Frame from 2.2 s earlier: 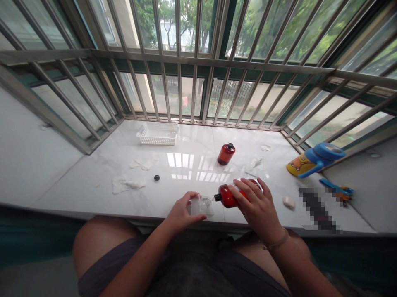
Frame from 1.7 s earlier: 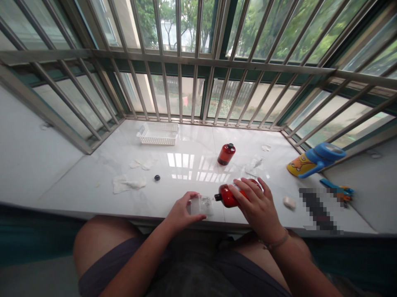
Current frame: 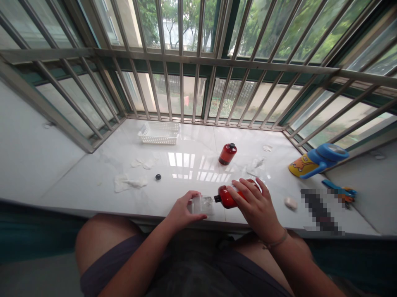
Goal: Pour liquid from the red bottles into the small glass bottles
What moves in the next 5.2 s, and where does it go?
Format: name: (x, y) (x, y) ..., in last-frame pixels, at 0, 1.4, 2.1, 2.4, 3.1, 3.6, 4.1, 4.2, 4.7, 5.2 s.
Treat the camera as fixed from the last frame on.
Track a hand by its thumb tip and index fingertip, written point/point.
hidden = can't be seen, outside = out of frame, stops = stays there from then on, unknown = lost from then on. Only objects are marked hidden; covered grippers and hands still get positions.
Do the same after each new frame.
large red bottle: (236, 196) (236, 194) (235, 194) (235, 193) (235, 192) (234, 191) (233, 192) (233, 192) (230, 190) (229, 190)
right hand: (238, 197)/(228, 189) (238, 196)/(227, 189) (239, 195)/(227, 189) (239, 195)/(226, 188) (238, 194)/(225, 188) (236, 194)/(224, 188) (235, 193)/(223, 188) (235, 193)/(223, 188) (232, 193)/(219, 189) (231, 193)/(218, 189)

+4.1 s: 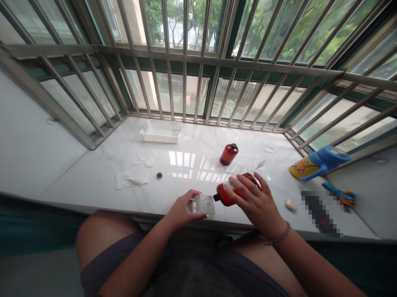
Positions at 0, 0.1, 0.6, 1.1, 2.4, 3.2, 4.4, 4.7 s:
large red bottle: (234, 191) (234, 191) (231, 190) (230, 190) (229, 190) (237, 191) (243, 194) (242, 195)
small clear glass bottle: (204, 205) (204, 205) (204, 205) (204, 205) (203, 205) (194, 184) (182, 179) (173, 187)
left hand: (207, 217)/(201, 197) (207, 218)/(201, 197) (207, 217)/(202, 197) (207, 218)/(201, 197) (207, 218)/(202, 197) (194, 191)/(187, 178) (181, 186)/(174, 174) (171, 195)/(165, 182)
right hand: (237, 193)/(225, 188) (237, 193)/(225, 188) (233, 193)/(221, 188) (232, 193)/(220, 189) (230, 194)/(217, 190) (228, 198)/(242, 183) (233, 198)/(248, 188) (233, 198)/(248, 188)

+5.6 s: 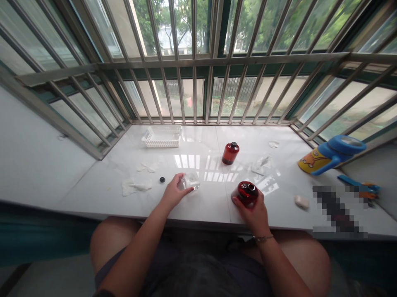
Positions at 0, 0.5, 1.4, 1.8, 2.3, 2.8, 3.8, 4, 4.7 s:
large red bottle: (246, 194) (245, 194) (243, 195) (221, 213) (219, 222) (219, 228) (213, 231) (214, 233) (211, 234)
black bottle cap: (162, 180) (162, 180) (168, 182) (195, 202) (202, 220) (207, 223) (208, 227) (206, 228) (206, 235)
left hand: (193, 188)/(186, 176) (194, 181)/(188, 168) (171, 185)/(168, 183) (193, 208)/(197, 199) (204, 227)/(207, 220) (206, 233)/(215, 221) (211, 235)/(202, 202) (209, 236)/(202, 209) (208, 245)/(205, 203)
right hand: (236, 198)/(252, 187) (235, 199)/(250, 186) (235, 201)/(247, 187) (220, 221)/(225, 199) (221, 232)/(220, 208) (218, 239)/(217, 212) (207, 244)/(213, 215) (205, 251)/(211, 216) (203, 257)/(208, 218)

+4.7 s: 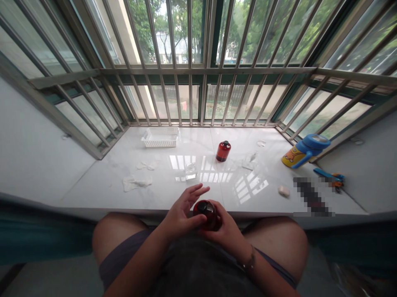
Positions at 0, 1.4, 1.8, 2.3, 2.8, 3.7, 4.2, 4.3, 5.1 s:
large red bottle: (207, 215) (251, 181) stops
small clear glass bottle: (190, 172) (190, 172) (190, 172) (190, 172) (191, 170) (191, 170) (191, 170) (191, 170) (199, 172)
black bottle cap: (203, 211) (258, 173) stops
white bottle cap: (148, 182) (148, 180) (174, 158) (192, 163) (191, 165) (190, 165) (190, 165) (190, 166) (198, 167)
left hand: (205, 218)/(202, 188) (146, 180)/(146, 177) (176, 160)/(175, 155) (194, 166)/(191, 162) (196, 171)/(189, 165) (196, 171)/(190, 164) (196, 171)/(188, 164) (195, 169)/(189, 165) (204, 168)/(197, 166)
right hand: (201, 234)/(205, 203) (243, 182)/(257, 176) stops

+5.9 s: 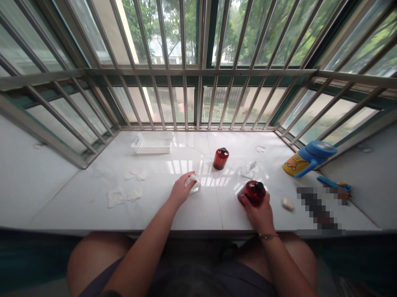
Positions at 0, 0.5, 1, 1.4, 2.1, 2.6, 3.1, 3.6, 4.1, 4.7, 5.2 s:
small clear glass bottle: (194, 185) (194, 186) (195, 184) (196, 184) (196, 183) (197, 187) (203, 192) (207, 190) (212, 185) (214, 176) (216, 176)
white bottle cap: (193, 178) (192, 179) (194, 179) (195, 177) (195, 178) (197, 184) (203, 187) (208, 186) (212, 181) (216, 170) (218, 170)
white tissue piece: (135, 195) (135, 195) (135, 195) (135, 195) (135, 195) (135, 195) (135, 195) (135, 195) (135, 195) (133, 196) (155, 197)
left hand: (196, 180)/(195, 175) (192, 182)/(193, 173) (199, 178)/(192, 179) (195, 179)/(195, 176) (197, 180)/(197, 175) (204, 192)/(199, 174) (206, 199)/(207, 180) (209, 197)/(207, 178) (213, 187)/(211, 175) (151, 201)/(152, 190) (156, 206)/(160, 196)
right hand: (242, 196)/(257, 189) (242, 197)/(257, 189) (242, 197)/(258, 188) (242, 197)/(256, 189) (242, 197)/(257, 189) (240, 205)/(257, 194) (204, 191)/(206, 183) (208, 190)/(211, 185) (212, 183)/(216, 184) (215, 170)/(219, 170) (225, 209)/(228, 205)

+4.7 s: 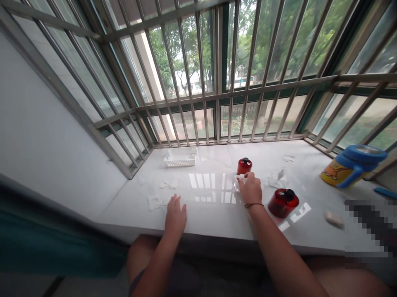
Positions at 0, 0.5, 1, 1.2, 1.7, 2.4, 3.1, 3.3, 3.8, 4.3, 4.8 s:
white tissue piece: (169, 200) (186, 203) (226, 213) (231, 214) (244, 224) (233, 227) (189, 207) (181, 204) (194, 195) (206, 186) hidden
left hand: (184, 205)/(184, 196) (188, 210)/(190, 202) (226, 225)/(231, 215) (230, 225)/(236, 216) (243, 243)/(250, 231) (233, 244)/(236, 230) (187, 215)/(186, 207) (188, 208)/(185, 202) (233, 220)/(235, 210) (212, 192)/(211, 186) (217, 203)/(218, 195)
right hand: (241, 178)/(244, 178) (256, 216)/(258, 212) (265, 214)/(268, 210) (265, 213)/(267, 211) (264, 212)/(264, 211) (262, 213)/(264, 212) (261, 214)/(263, 213) (261, 214)/(262, 213) (260, 214)/(262, 214) (261, 214)/(261, 214) (262, 216)/(260, 218)

